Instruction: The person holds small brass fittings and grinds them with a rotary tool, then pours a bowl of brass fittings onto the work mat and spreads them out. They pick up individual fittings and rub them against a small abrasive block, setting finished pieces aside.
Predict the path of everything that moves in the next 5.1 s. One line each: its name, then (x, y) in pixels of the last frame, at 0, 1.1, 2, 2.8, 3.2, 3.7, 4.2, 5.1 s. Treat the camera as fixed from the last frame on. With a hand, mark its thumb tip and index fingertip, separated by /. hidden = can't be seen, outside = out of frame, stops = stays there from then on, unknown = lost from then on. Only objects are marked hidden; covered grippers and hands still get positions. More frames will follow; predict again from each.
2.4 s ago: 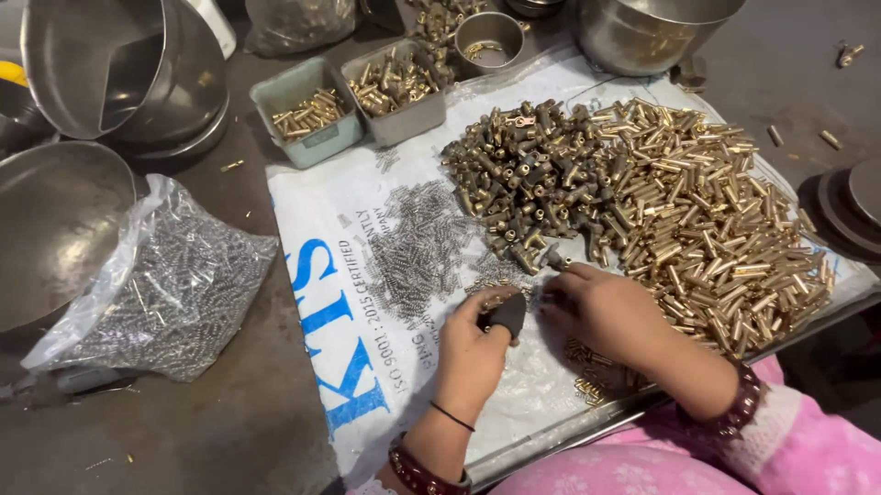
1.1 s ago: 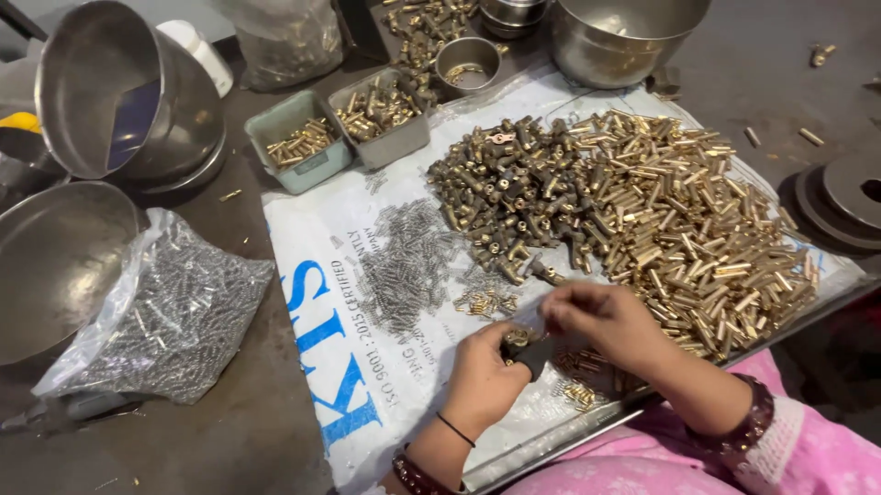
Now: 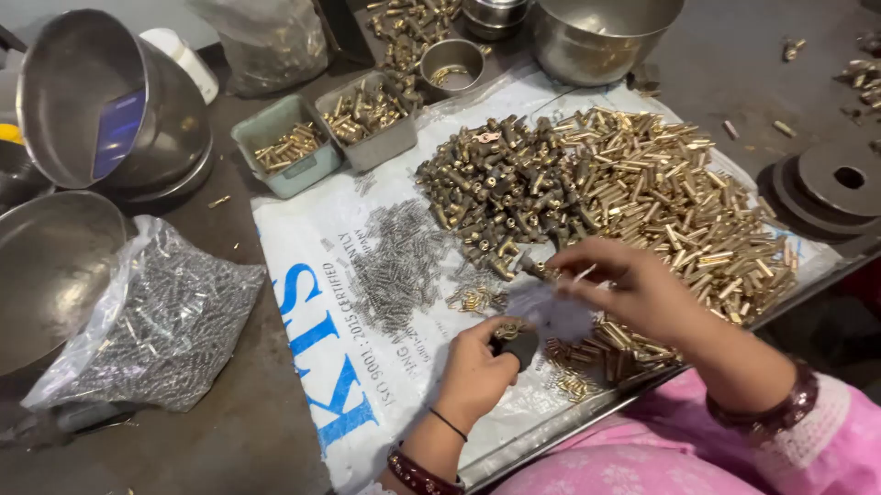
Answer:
bunch of brass fittings: (504, 334) (497, 355) (489, 363) (492, 359) (514, 374) (514, 381) (544, 359) (501, 358)
left hand: (512, 357)/(525, 328) (503, 322)/(523, 331) (485, 306)/(503, 328) (493, 316)/(509, 336) (512, 325)/(536, 337) (507, 306)/(558, 301) (547, 353)/(539, 343) (488, 305)/(516, 333)
right hand: (563, 299)/(553, 280) (569, 322)/(558, 303) (523, 347)/(513, 330) (532, 346)/(532, 328) (530, 341)/(528, 332) (529, 341)/(524, 342) (564, 351)/(555, 333) (534, 345)/(530, 330)

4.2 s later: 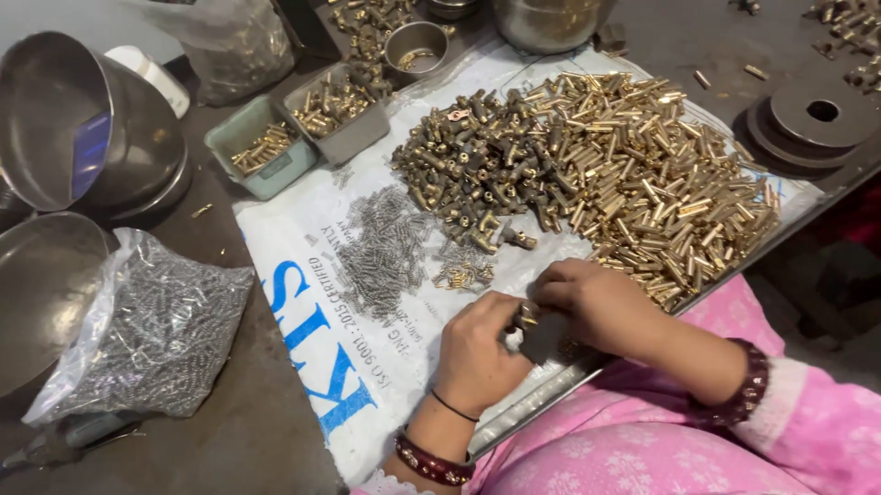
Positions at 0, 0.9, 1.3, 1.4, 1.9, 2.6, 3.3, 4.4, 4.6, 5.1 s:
bunch of brass fittings: (523, 320) (486, 327) (492, 332) (492, 331) (498, 334) (483, 315) (502, 328) (469, 296) (475, 302) (483, 301)
small dark brass fitting: hidden hidden hidden hidden hidden hidden hidden (588, 222) (561, 220) (510, 282)
left hand: (523, 313)/(520, 307) (468, 278)/(499, 301) (480, 289)/(503, 306) (485, 291)/(506, 306) (494, 291)/(511, 313) (497, 314)/(504, 290) (517, 335)/(511, 313) (483, 303)/(483, 277) (490, 311)/(493, 285) (500, 309)/(503, 286)
right hand: (549, 314)/(539, 297) (513, 309)/(507, 294) (521, 316)/(515, 298) (520, 317)/(516, 299) (526, 246)/(523, 226) (526, 343)/(527, 324) (524, 320)/(506, 310) (596, 234)/(594, 218) (567, 238)/(556, 217) (526, 291)/(510, 271)

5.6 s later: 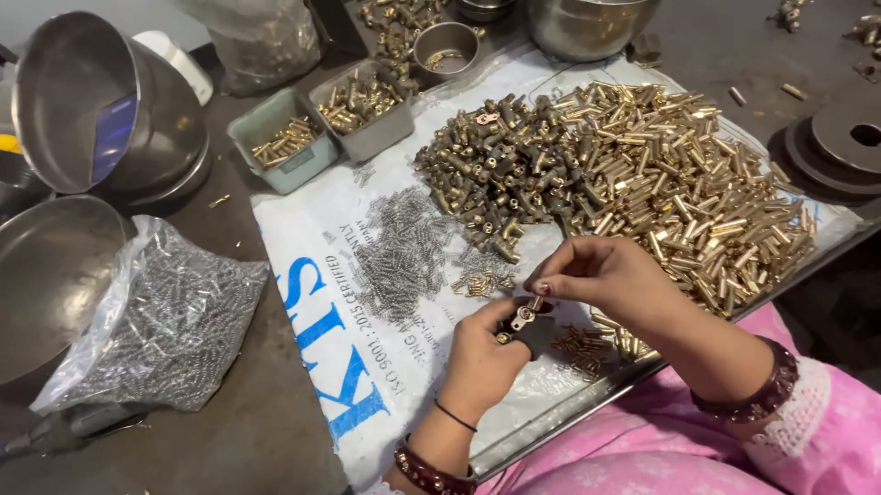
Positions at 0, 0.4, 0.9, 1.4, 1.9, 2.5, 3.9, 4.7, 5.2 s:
bunch of brass fittings: (516, 325) (512, 336) (510, 358) (490, 344) (491, 343) (496, 346) (495, 326) (475, 329) (504, 318)
small dark brass fitting: (535, 301) (524, 320) hidden hidden hidden hidden hidden hidden hidden
left hand: (536, 334)/(540, 308) (533, 348)/(545, 322) (523, 322)/(542, 326) (487, 300)/(512, 311) (479, 292)/(510, 315) (484, 291)/(504, 310) (520, 313)/(528, 315) (456, 292)/(473, 275) (518, 326)/(519, 299)
right hand: (546, 286)/(542, 283) (539, 304)/(543, 295) (534, 315)/(529, 300) (567, 334)/(551, 311) (543, 304)/(532, 288) (519, 325)/(510, 308) (564, 256)/(552, 236) (581, 364)/(561, 351) (566, 323)/(548, 292)

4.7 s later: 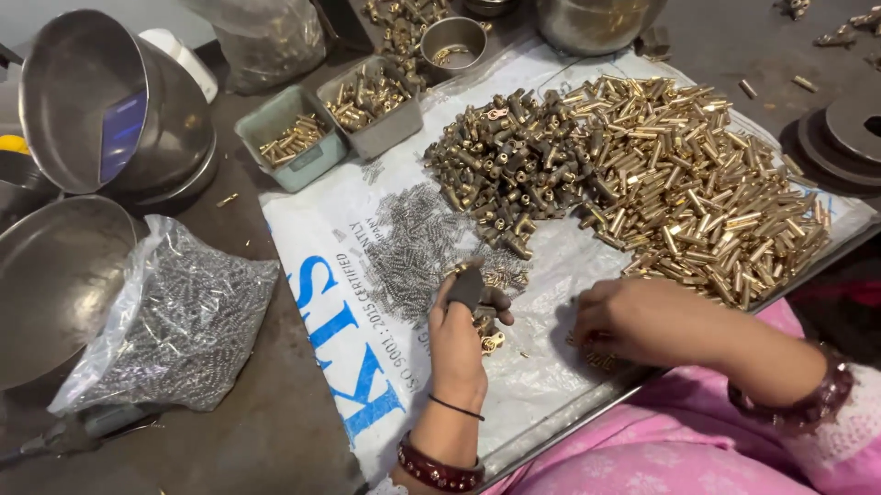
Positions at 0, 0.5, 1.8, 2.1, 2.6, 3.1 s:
bunch of brass fittings: (486, 319) (515, 307) (531, 309) (533, 317) (538, 320) (525, 353)
small dark brass fitting: hidden hidden (583, 236) (561, 267) (561, 292) hidden
left hand: (467, 282)/(483, 266) (529, 315)/(530, 289) (534, 324)/(555, 305) (555, 330)/(558, 306) (552, 335)/(555, 310) (545, 315)/(563, 314)
right hand: (593, 352)/(572, 340) (577, 311)/(559, 280) (583, 250)/(585, 234) (577, 277)/(560, 265) (574, 287)/(559, 281) (567, 313)/(553, 298)

